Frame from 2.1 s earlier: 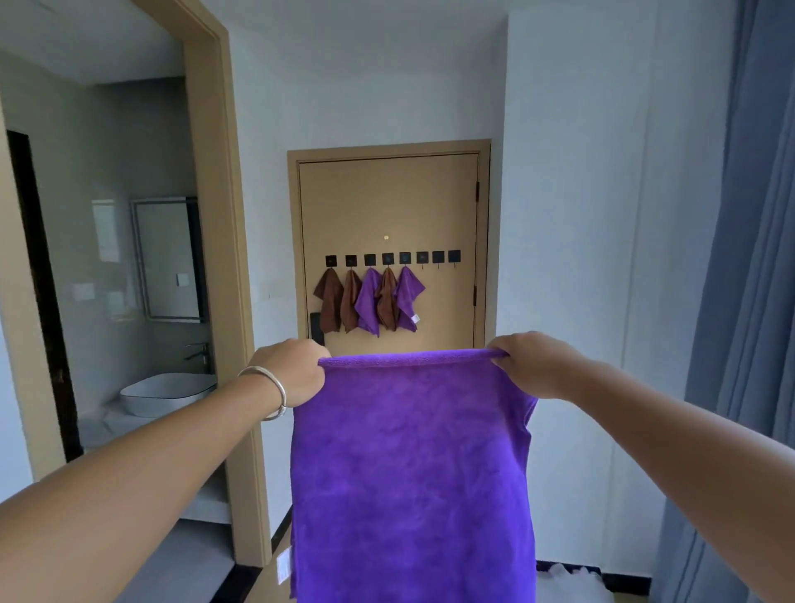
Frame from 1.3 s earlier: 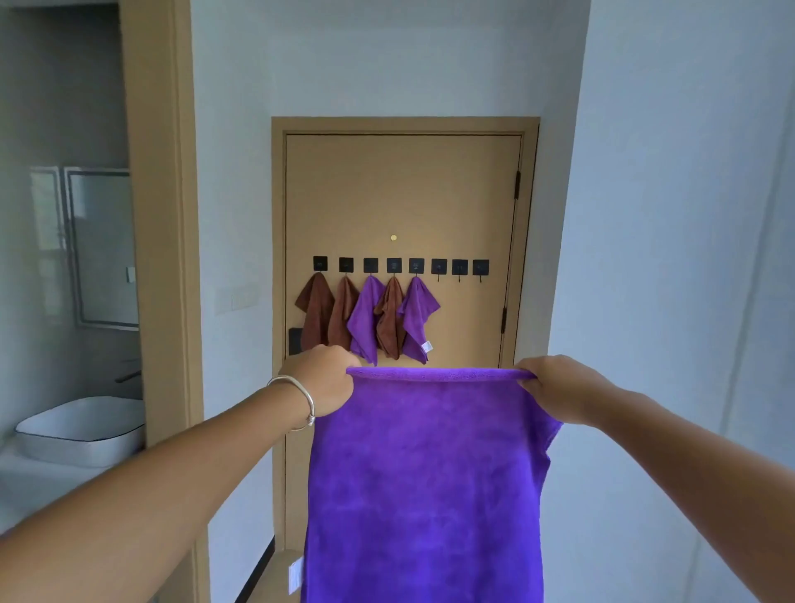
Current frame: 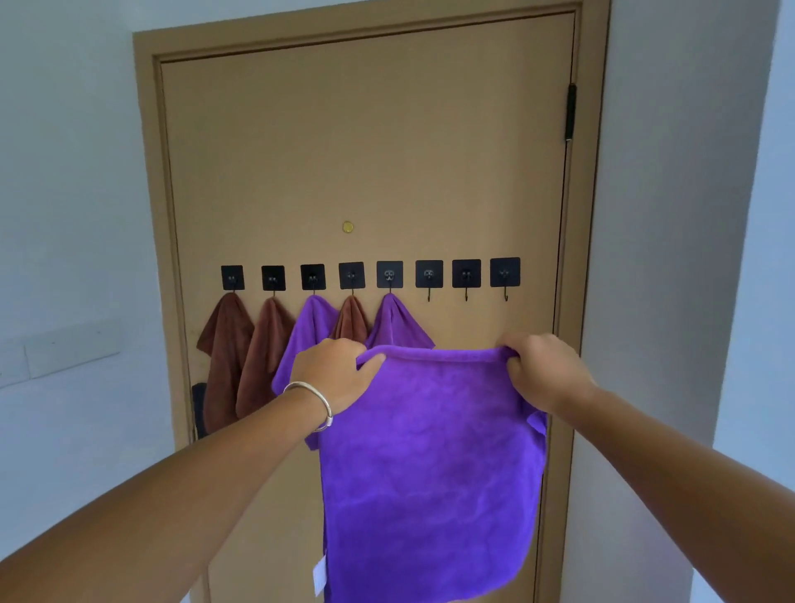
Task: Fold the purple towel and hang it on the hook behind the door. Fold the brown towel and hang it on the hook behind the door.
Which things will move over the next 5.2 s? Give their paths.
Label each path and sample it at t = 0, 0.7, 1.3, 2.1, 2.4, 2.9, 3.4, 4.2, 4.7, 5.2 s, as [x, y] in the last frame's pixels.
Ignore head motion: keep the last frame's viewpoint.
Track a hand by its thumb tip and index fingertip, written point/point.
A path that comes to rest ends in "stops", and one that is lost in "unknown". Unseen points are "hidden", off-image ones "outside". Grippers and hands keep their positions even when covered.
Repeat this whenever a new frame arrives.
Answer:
purple towel: [431, 472] [413, 351] [435, 366] [419, 368] hidden hidden hidden hidden hidden hidden
left hand: [382, 350]/[354, 376] [386, 299]/[411, 288] [420, 349]/[425, 339] [513, 330]/[523, 290] [607, 369]/[632, 314] unknown
right hand: [518, 353]/[493, 354] [463, 297]/[447, 287] [448, 348]/[443, 322] [547, 338]/[560, 311] [629, 392]/[664, 352] unknown

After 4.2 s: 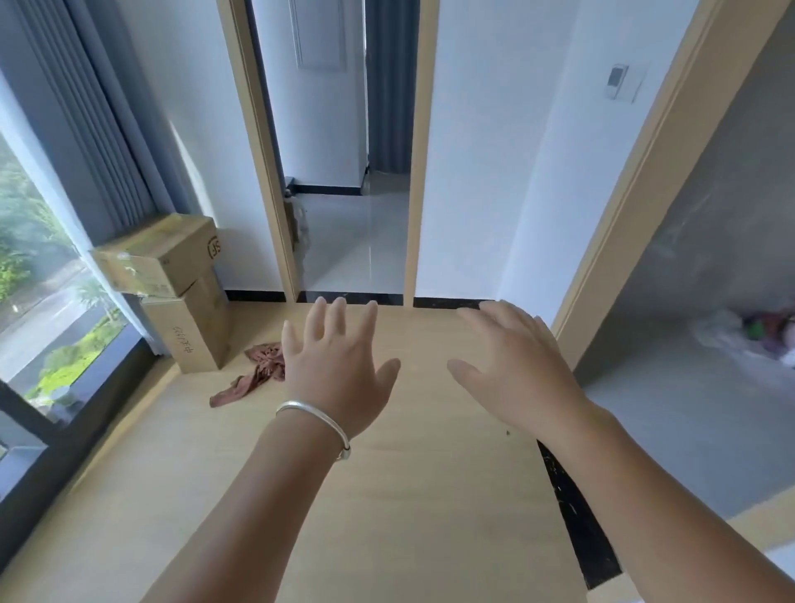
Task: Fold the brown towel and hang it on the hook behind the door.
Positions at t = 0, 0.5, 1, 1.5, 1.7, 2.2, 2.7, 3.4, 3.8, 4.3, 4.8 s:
brown towel: [251, 379] [251, 379] [251, 379] [251, 379] [251, 379] [251, 379] [251, 379] [251, 379] [259, 363] [222, 338] [228, 340]
left hand: [397, 348]/[371, 292] [388, 269]/[374, 237] [423, 202]/[412, 183] [380, 177]/[370, 164] [339, 164]/[327, 153] [235, 202]/[211, 199] [224, 275]/[206, 285] [228, 394]/[215, 399] [236, 395]/[234, 397] [213, 385]/[211, 384] [255, 380]/[250, 378]
right hand: [452, 355]/[460, 307] [425, 276]/[433, 249] [451, 206]/[454, 192] [399, 172]/[398, 161] [355, 153]/[351, 143] [251, 185]/[236, 180] [213, 261]/[197, 265] [236, 374]/[228, 376] [245, 375]/[233, 384] [210, 349]/[209, 349] [197, 351]/[198, 343]

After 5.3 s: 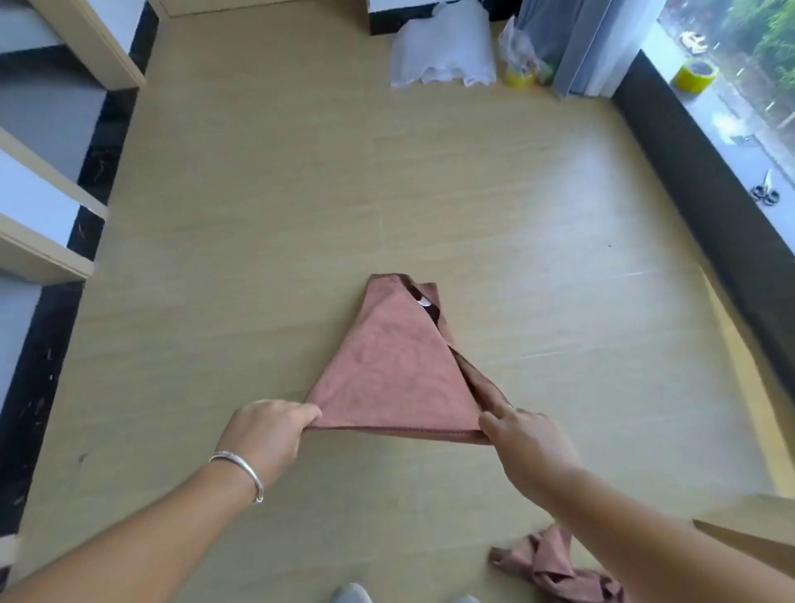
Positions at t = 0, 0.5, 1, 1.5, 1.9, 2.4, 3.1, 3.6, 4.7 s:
brown towel: [397, 367] [393, 490] [406, 456] [405, 426] [402, 403] [395, 397] hidden hidden hidden
left hand: [286, 426]/[311, 418] [318, 510]/[323, 512] [350, 411]/[349, 394] [379, 412]/[374, 373] [381, 467]/[380, 428] [365, 438]/[373, 435] outside unknown
right hand: [510, 435]/[488, 429] [465, 504]/[468, 505] [447, 416]/[439, 399] [423, 427]/[415, 399] [441, 464]/[434, 428] [462, 428]/[457, 428] [467, 134]/[405, 178] unknown

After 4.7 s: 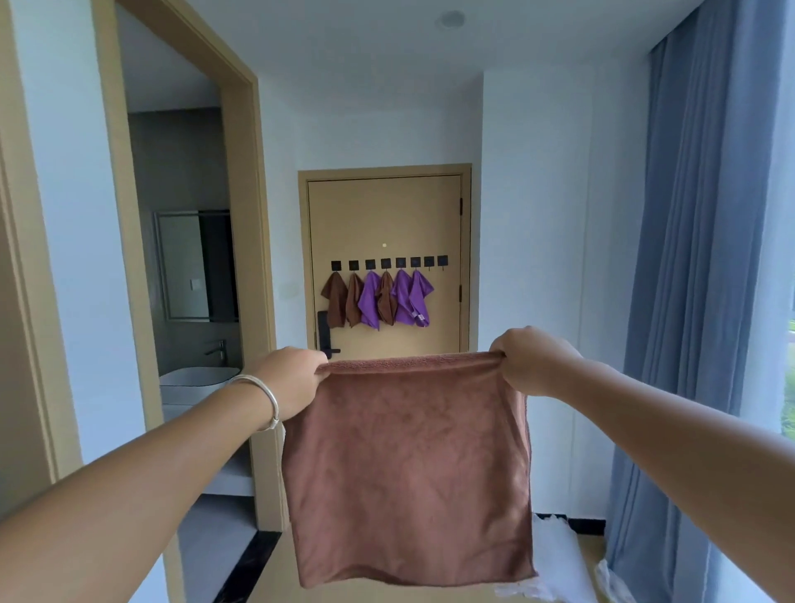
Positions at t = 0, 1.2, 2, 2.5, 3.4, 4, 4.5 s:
brown towel: [410, 470] [385, 353] [420, 319] [420, 314] [422, 301] [432, 293] [432, 289]
left hand: [327, 356]/[313, 381] [352, 312]/[350, 320] [393, 292]/[394, 297] [398, 287]/[398, 291] [401, 282]/[410, 280] [410, 277]/[421, 274] [414, 268]/[420, 264]
right hand: [519, 353]/[502, 363] [444, 313]/[434, 321] [457, 293]/[452, 299] [453, 288]/[448, 294] [447, 278]/[439, 281] [452, 273]/[445, 269] [444, 269]/[439, 265]

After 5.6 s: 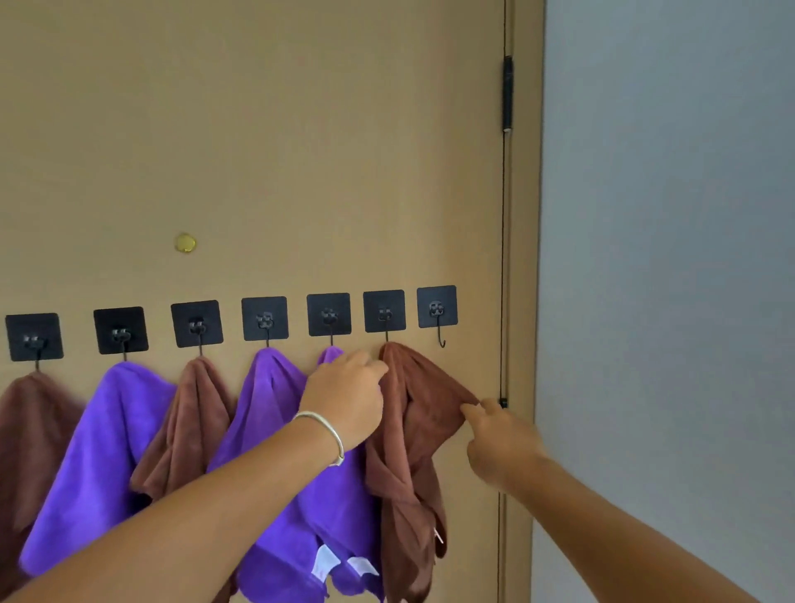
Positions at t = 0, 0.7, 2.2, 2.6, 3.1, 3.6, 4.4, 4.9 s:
brown towel: [412, 460] [358, 446] hidden hidden hidden hidden hidden hidden
left hand: [374, 379]/[384, 366] [661, 546]/[695, 442] unknown
right hand: [477, 436]/[462, 406] outside unknown

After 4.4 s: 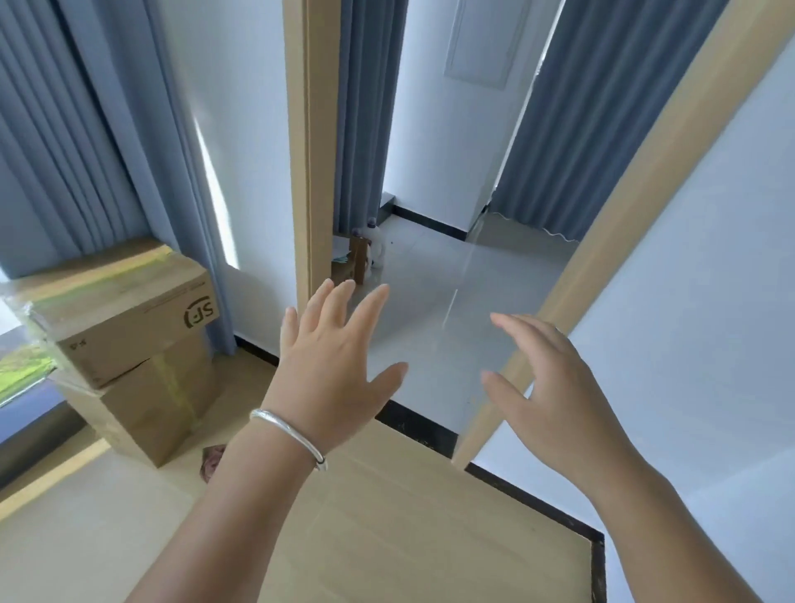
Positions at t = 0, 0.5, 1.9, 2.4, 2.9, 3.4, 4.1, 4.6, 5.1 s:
brown towel: [212, 463] [212, 463] [230, 479] [225, 471] [110, 516] outside outside outside outside
left hand: [407, 352]/[384, 274] [228, 327]/[173, 289] [224, 535]/[204, 530] [228, 498]/[210, 489] [58, 583]/[56, 577] outside outside outside outside
right hand: [490, 370]/[489, 312] [293, 296]/[277, 274] [229, 513]/[223, 505] [228, 474]/[218, 484] [61, 473]/[64, 484] outside [218, 542]/[227, 548] outside outside

